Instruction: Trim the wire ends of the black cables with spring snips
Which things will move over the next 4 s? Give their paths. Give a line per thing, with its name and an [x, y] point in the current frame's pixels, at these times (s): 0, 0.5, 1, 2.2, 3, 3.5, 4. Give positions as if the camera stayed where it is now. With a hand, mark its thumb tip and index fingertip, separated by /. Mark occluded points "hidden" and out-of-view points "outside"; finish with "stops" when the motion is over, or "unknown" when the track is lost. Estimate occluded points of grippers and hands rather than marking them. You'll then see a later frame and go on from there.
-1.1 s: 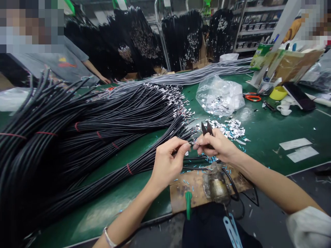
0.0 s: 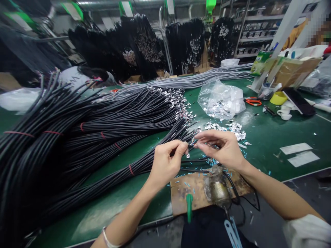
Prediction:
black spring snips: [214, 144] [210, 143] [213, 145] [212, 142] [209, 137] [208, 146] [209, 148]
left hand: [187, 143]/[187, 158] [190, 147]/[189, 145] [186, 145]/[188, 141] [190, 150]/[193, 141] [190, 148]/[194, 136] [187, 146]/[186, 142] [186, 146]/[187, 144]
right hand: [199, 149]/[194, 140] [198, 147]/[192, 137] [200, 142]/[193, 139] [195, 142]/[192, 142] [193, 139]/[190, 143] [194, 145]/[185, 140] [193, 145]/[185, 144]

